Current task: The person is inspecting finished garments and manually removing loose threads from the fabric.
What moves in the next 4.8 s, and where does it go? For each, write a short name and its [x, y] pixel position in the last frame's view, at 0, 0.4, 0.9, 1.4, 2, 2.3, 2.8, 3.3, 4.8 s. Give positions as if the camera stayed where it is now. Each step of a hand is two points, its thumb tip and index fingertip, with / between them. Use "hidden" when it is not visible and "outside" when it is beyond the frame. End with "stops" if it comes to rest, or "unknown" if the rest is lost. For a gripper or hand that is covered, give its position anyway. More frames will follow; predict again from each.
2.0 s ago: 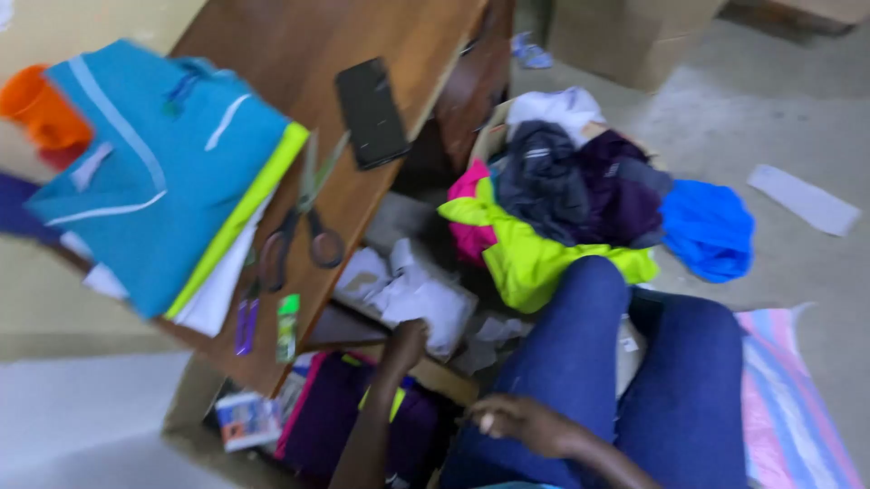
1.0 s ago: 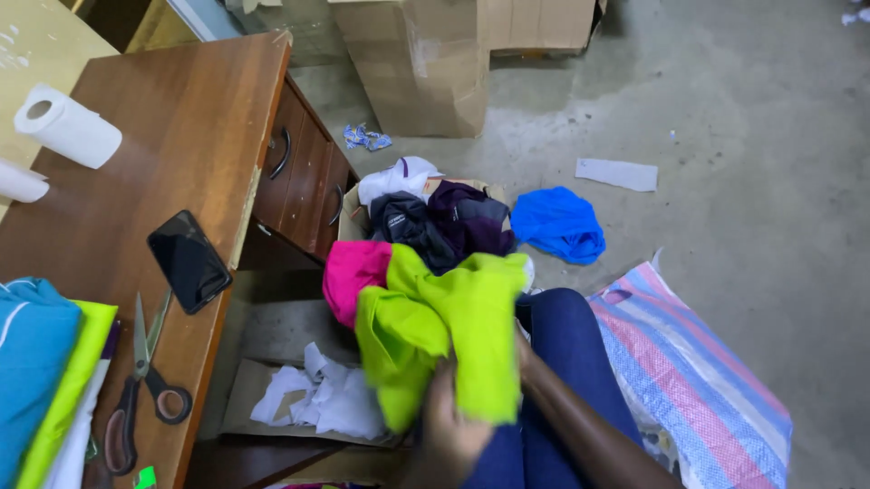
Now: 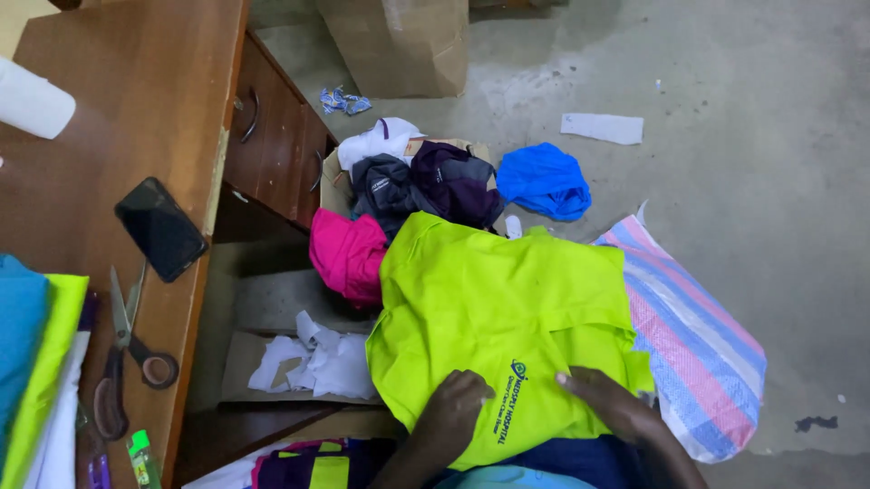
lime green shirt with logo: [503, 340] [492, 327] [485, 329] [485, 328] [495, 313] stops
purple thread snips: [98, 462] [98, 462] [96, 447] [290, 416] [507, 383] [493, 372] [501, 372] [507, 380] [507, 379]
left hand: [482, 396]/[491, 398] [406, 383]/[413, 375] [108, 467]/[107, 457] unknown
right hand: [560, 376]/[568, 371] [545, 383]/[551, 359] [552, 378]/[551, 346] [543, 370]/[538, 345] [556, 367]/[544, 346] [557, 369]/[546, 347] stops

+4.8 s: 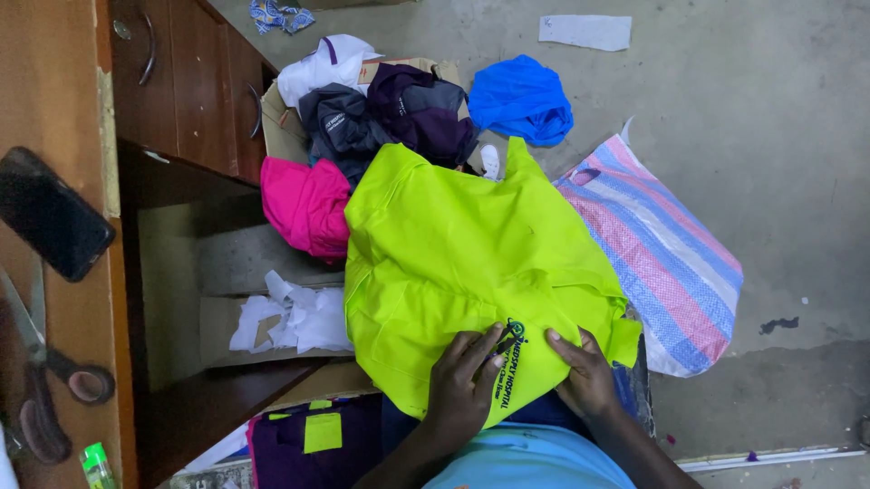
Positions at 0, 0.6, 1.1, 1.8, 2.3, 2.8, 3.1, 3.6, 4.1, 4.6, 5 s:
purple thread snips: [493, 350] [489, 352] [492, 350] [493, 347] [494, 346] [494, 346] [492, 350] [428, 322] [468, 360] [501, 371] [502, 367]
left hand: [499, 357]/[500, 324] [497, 354]/[497, 322] [496, 356]/[499, 323] [494, 346]/[502, 322] [496, 348]/[503, 323] [493, 347]/[503, 323] [507, 361]/[506, 321] [450, 307]/[453, 279] [489, 354]/[490, 333] [511, 377]/[503, 346] [512, 376]/[504, 345]
right hand: [550, 336]/[536, 315] [549, 336]/[534, 316] [549, 337]/[536, 314] [550, 336]/[532, 316] [549, 335]/[535, 314] [550, 334]/[536, 311] [549, 330]/[538, 313] [546, 329]/[536, 311] [529, 336]/[522, 323] stops

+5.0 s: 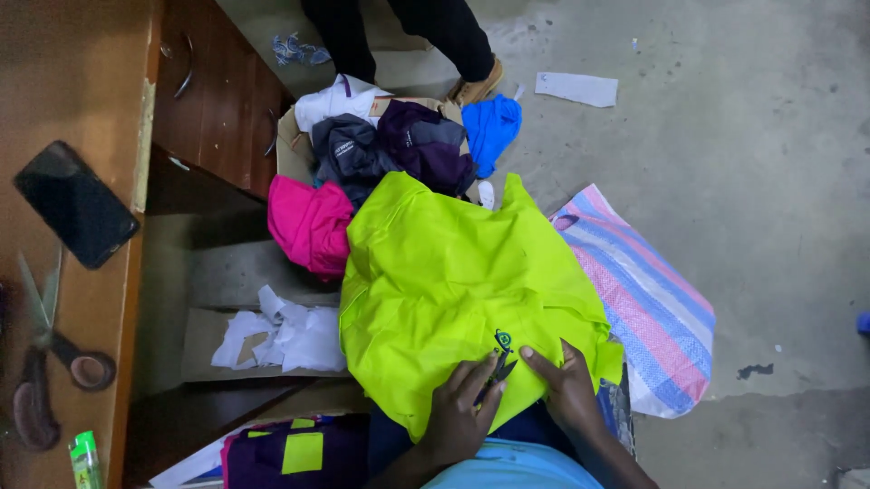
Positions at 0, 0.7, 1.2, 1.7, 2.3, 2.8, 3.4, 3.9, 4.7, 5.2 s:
purple thread snips: [493, 376] [498, 371] [497, 369] [493, 378] [492, 380] [492, 377] [470, 357] [472, 345] [482, 344] [487, 342]
left hand: [502, 385]/[496, 355] [499, 382]/[499, 355] [498, 377]/[497, 351] [498, 387]/[494, 358] [502, 389]/[494, 357] [495, 386]/[492, 357] [473, 366]/[485, 345] [474, 357]/[491, 339] [479, 345]/[501, 339] [483, 338]/[502, 336]

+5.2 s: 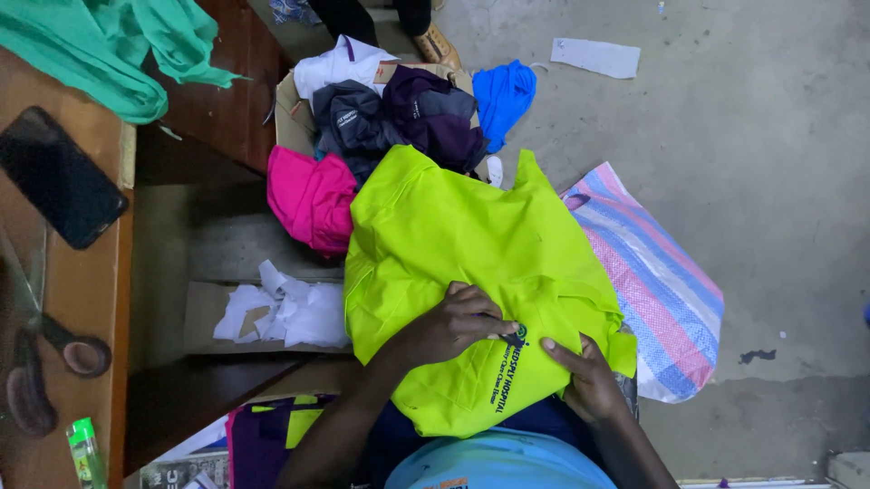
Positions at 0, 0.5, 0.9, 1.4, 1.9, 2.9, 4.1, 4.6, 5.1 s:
purple thread snips: [500, 334] [477, 369] [477, 375] [477, 374] [476, 372] [469, 386] [477, 384] [477, 380] [461, 399]
left hand: [495, 329]/[517, 328] [474, 378]/[484, 354] [474, 384]/[483, 360] [472, 384]/[483, 360] [474, 377]/[481, 355] [463, 397]/[472, 371] [471, 389]/[480, 372] [467, 386]/[481, 370] [457, 408]/[463, 384]
right hand: [544, 345]/[535, 316] [527, 382]/[516, 353] [526, 375]/[516, 349] [530, 380]/[521, 359] [533, 386]/[523, 369] [531, 366]/[515, 341] [530, 370]/[514, 337] [534, 367]/[517, 337] [534, 357]/[512, 341]

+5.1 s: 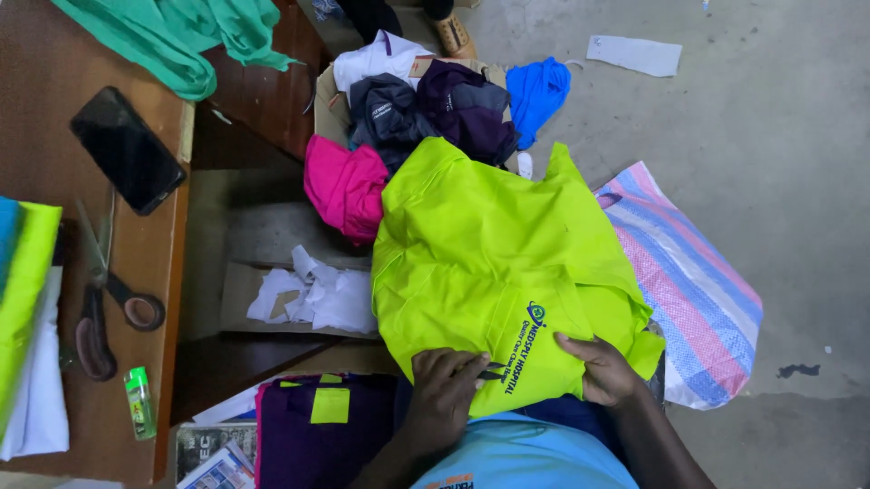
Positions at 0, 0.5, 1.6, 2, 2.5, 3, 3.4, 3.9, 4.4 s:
purple thread snips: [485, 372] [484, 373] [493, 365] [486, 397] stops
left hand: [480, 381]/[488, 358] [479, 379]/[490, 358] [484, 366]/[499, 355] [486, 405]/[486, 378] [495, 410]/[491, 381] [489, 404]/[488, 383] stops

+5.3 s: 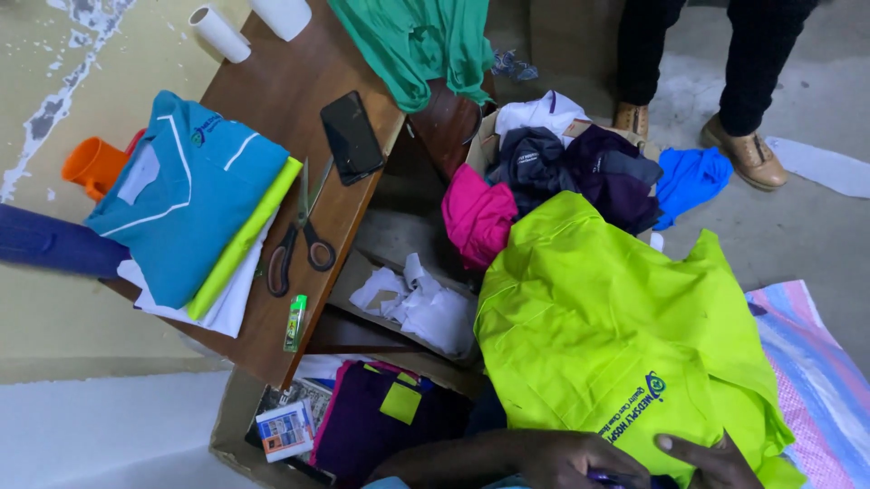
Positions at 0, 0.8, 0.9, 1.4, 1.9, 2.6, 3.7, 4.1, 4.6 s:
lime green shirt with logo: [628, 345] [637, 340] stops
purple thread snips: [614, 478] [575, 360] [605, 395] [623, 406] [626, 408] [616, 408] [622, 423] [616, 419] [612, 415]
left hand: [618, 486]/outside [599, 362]/[606, 339] [624, 404]/[634, 370] [619, 414]/[639, 388] [624, 413]/[642, 394] [614, 412]/[629, 393] [623, 434]/[641, 410] [610, 424]/[628, 407] [609, 420]/[627, 403]
right hand: [656, 442]/[656, 387] [660, 430]/[653, 390] [662, 424]/[654, 388] [664, 422]/[658, 388] [665, 424]/[659, 388] [667, 427]/[656, 389] stops

